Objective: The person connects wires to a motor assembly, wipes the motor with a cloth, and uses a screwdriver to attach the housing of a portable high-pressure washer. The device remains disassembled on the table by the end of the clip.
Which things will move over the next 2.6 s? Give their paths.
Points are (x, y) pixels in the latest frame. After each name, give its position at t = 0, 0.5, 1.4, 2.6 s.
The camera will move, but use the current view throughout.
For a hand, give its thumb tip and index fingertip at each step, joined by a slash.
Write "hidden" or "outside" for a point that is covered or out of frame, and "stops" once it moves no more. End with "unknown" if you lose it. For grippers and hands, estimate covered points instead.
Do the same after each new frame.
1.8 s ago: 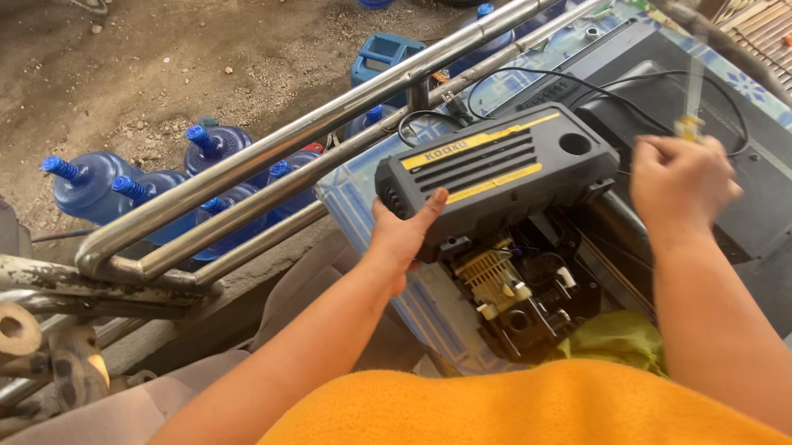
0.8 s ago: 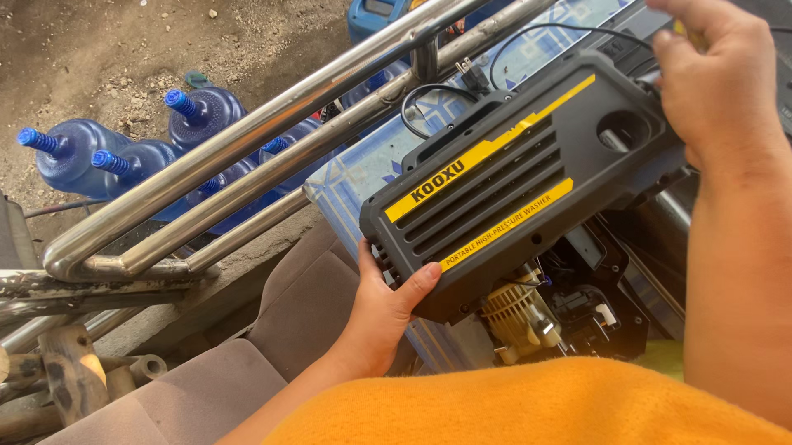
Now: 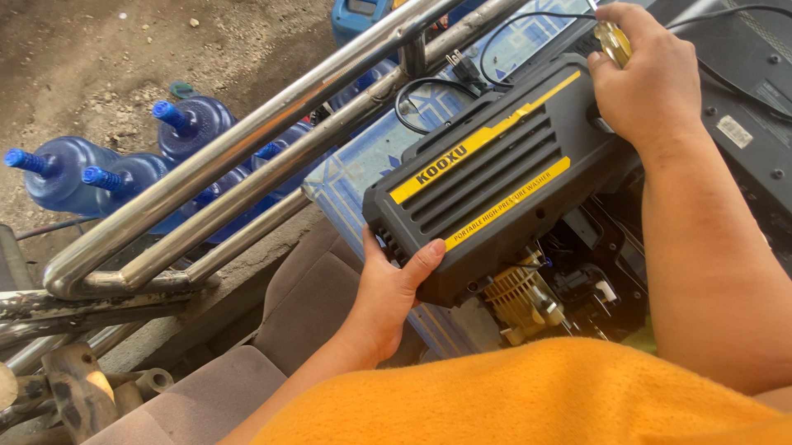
black and yellow pressure washer housing: (501, 177) (504, 175) (566, 179) (540, 192)
left hand: (439, 246)/(391, 212) (437, 238)/(389, 206) (467, 271)/(383, 171) (458, 304)/(371, 215)
right hand: (590, 53)/(600, 9) (597, 57)/(610, 18) (725, 53)/(709, 64) (660, 22)/(641, 38)

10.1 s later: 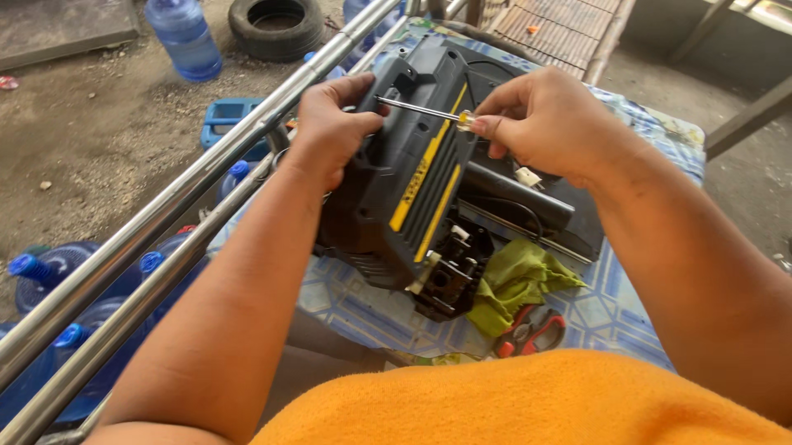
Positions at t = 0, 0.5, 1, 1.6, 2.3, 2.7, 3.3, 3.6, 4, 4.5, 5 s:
black and yellow pressure washer housing: (402, 173) (400, 172) (387, 175) (391, 184) (393, 181) (395, 179) (362, 196) stops
yellow-handled screwdriver: (458, 119) (483, 153) (461, 178) (458, 191) (457, 185) (480, 189) (685, 304) (728, 369) (713, 366) (704, 361) (709, 379)
left hand: (385, 119)/(381, 79) (404, 127)/(417, 82) (395, 128)/(414, 89) (400, 135)/(426, 102) (400, 133)/(421, 98) (396, 121)/(410, 86) (310, 157)/(309, 167) (267, 185)/(246, 201) (252, 197)/(236, 224) (248, 202)/(230, 229) (259, 188)/(240, 215)
right hand: (476, 127)/(480, 128) (498, 143)/(476, 171) (471, 157)/(445, 186) (455, 172)/(435, 186) (450, 184)/(429, 173) (475, 179)/(443, 167) (662, 310)/(659, 309) (703, 363)/(704, 357) (682, 357)/(674, 348) (673, 359)/(667, 352) (682, 383)/(680, 371)

